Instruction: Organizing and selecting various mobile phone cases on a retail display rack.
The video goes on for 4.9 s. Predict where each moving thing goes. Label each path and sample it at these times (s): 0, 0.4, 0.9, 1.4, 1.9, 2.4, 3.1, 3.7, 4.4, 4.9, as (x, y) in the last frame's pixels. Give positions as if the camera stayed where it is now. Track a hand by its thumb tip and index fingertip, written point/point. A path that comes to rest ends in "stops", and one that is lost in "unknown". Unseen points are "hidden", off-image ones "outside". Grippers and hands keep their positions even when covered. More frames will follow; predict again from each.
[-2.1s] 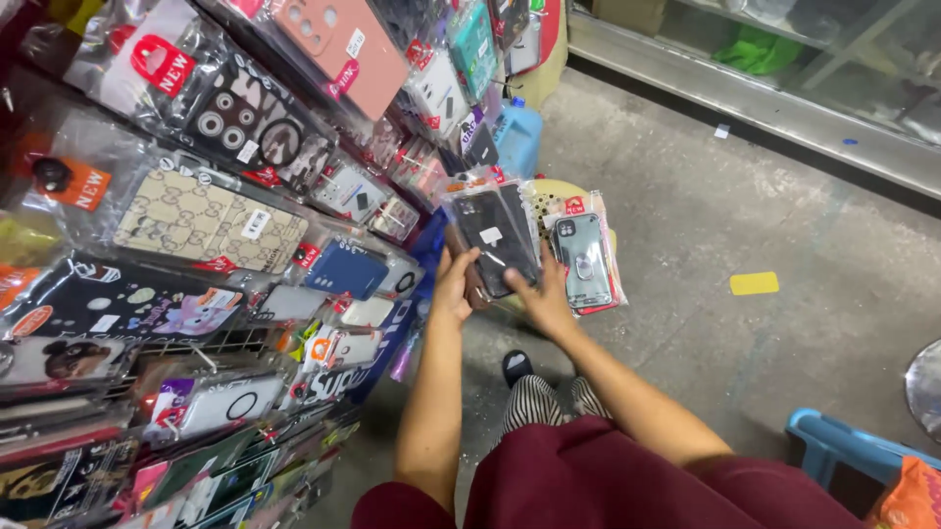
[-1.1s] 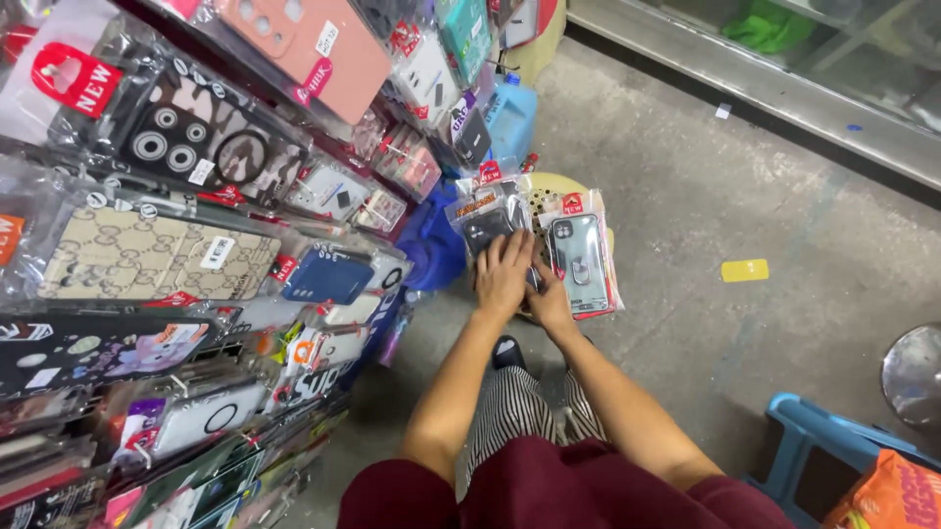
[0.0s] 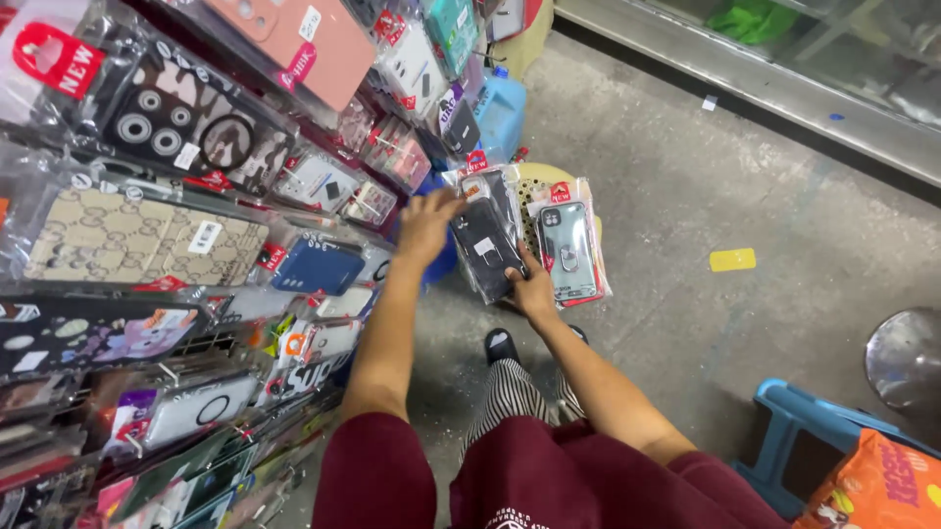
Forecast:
brown wiping cloth: (448, 198) (502, 224) (488, 264) (484, 289) (516, 294) (490, 314) (503, 195) (493, 172) (458, 262) (458, 283)
black phone case in orange-label packet: (487, 242) (486, 227) (492, 225) (488, 235) (536, 232) (566, 236) (567, 247) stops
plain black phone case in red-label packet: hidden hidden hidden hidden (496, 229) (496, 229) (496, 229) (496, 229) (486, 217) (472, 244)
left hand: (452, 218)/(464, 205) (521, 237)/(530, 216) (505, 284)/(505, 255) (495, 300)/(492, 272) (553, 300)/(511, 276) (522, 314)/(488, 294) (508, 209)/(521, 188) (501, 184)/(507, 164) (456, 262)/(450, 243) (457, 270)/(450, 256)
right hand: (508, 271)/(518, 243) (508, 272)/(519, 248) (511, 274)/(518, 243) (499, 281)/(519, 246) (564, 274)/(571, 254) (561, 277)/(576, 250) (505, 283)/(491, 255) (500, 282)/(485, 248) (475, 278)/(503, 242) (508, 264)/(516, 215)

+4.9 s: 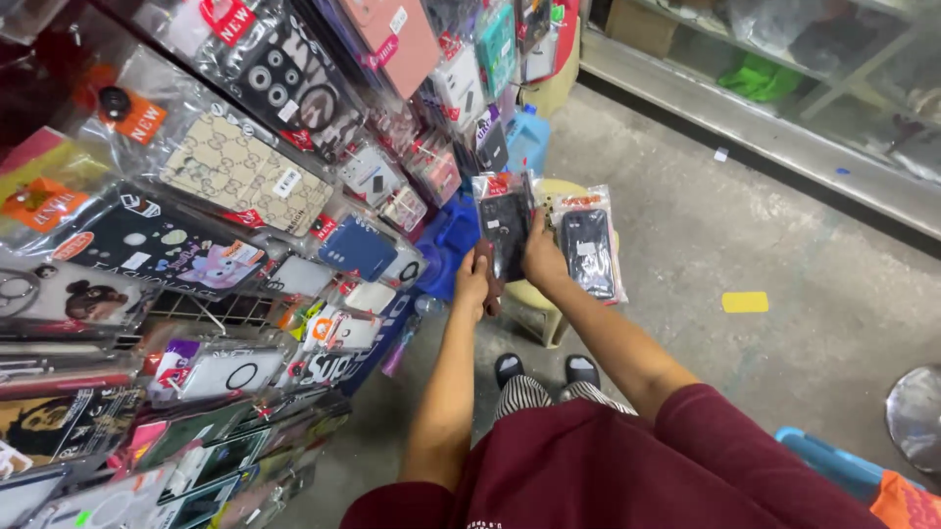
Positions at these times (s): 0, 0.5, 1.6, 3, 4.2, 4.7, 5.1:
brown wiping cloth: (487, 272) (481, 236) (507, 236) (517, 254) (480, 316) (507, 228) (495, 193)
plain black phone case in red-label packet: (504, 232) (523, 230) (513, 209) (519, 222) (587, 252) stops
left hand: (487, 258)/(481, 247) (487, 239)/(478, 220) (525, 247)/(506, 224) (522, 280)/(529, 251) (486, 319)/(465, 301) (515, 246)/(521, 224) (506, 213)/(505, 189)
right hand: (534, 257)/(545, 212) (529, 256)/(545, 243) (526, 236)/(516, 261) (538, 269)/(547, 265) (537, 298)/(537, 273) (522, 290)/(510, 265) (525, 283)/(509, 262)

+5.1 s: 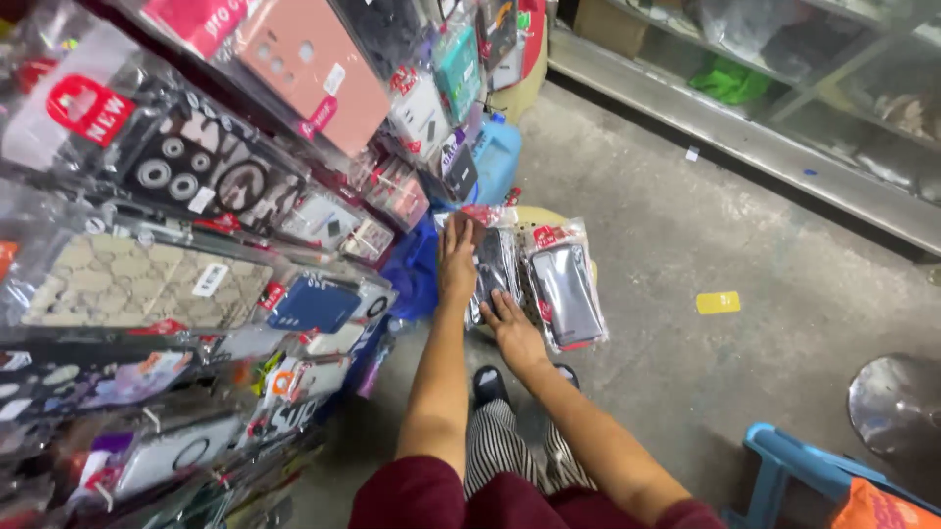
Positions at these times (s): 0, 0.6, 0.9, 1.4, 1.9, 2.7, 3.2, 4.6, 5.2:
brown wiping cloth: (465, 229) (434, 273) (433, 269) (431, 261) (496, 218) (480, 296) (415, 328) (472, 287) (482, 349)
black patterned phone case in packet: (493, 267) (494, 274) (500, 265) (487, 272) (496, 271) (486, 266) (476, 274) (477, 264) (501, 296)
left hand: (477, 250)/(475, 225) (431, 275)/(431, 259) (451, 272)/(453, 249) (434, 272)/(425, 245) (492, 246)/(513, 219) (500, 306)/(472, 270) (410, 313)/(392, 310) (489, 305)/(481, 275) (480, 336)/(467, 317)
right hand: (500, 328)/(482, 306) (484, 338)/(470, 307) (491, 312)/(486, 304) (496, 314)/(507, 292) (495, 310)/(505, 283) (504, 295)/(486, 287) (493, 308)/(502, 289) (499, 310)/(505, 292) (526, 320)/(528, 296)

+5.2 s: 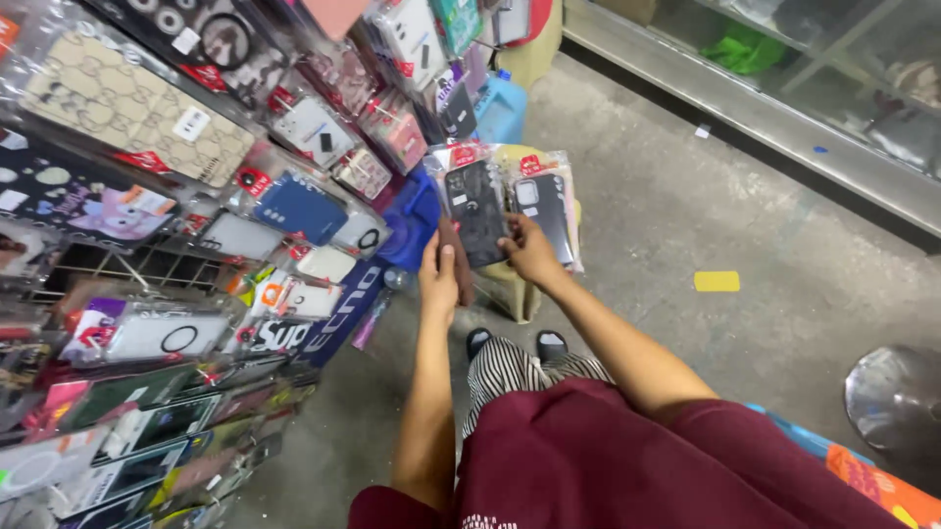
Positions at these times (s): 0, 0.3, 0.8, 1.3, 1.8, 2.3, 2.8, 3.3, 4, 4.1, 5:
brown wiping cloth: (454, 257) (522, 258) (438, 260) (455, 182) (475, 188) (454, 182) (444, 228) (433, 245) (461, 156) (465, 183) (458, 216)
black patterned phone case in packet: (478, 212) (541, 210) (546, 222) stops
white floral phone case in packet: (468, 193) (468, 193) (468, 193) (468, 193) (468, 193) (468, 193) (471, 193) (469, 202) (484, 216) (490, 215) (455, 191)
left hand: (453, 242)/(442, 226) (517, 243)/(508, 223) (429, 256)/(420, 245) (463, 209)/(462, 180) (480, 212)/(483, 183) (462, 202)/(460, 173) (443, 244)/(439, 222) (430, 233)/(423, 216) (466, 179)/(471, 152) (473, 208)/(474, 178) (460, 226)/(459, 204)
right hand: (502, 238)/(506, 217) (560, 244)/(571, 223) (494, 266)/(492, 234) (477, 265)/(469, 239) (483, 264)/(475, 242) (485, 264)/(472, 231) (467, 240)/(460, 214) (489, 232)/(498, 226) (499, 245)/(507, 244) (498, 244)/(507, 242) (491, 218)/(480, 217)

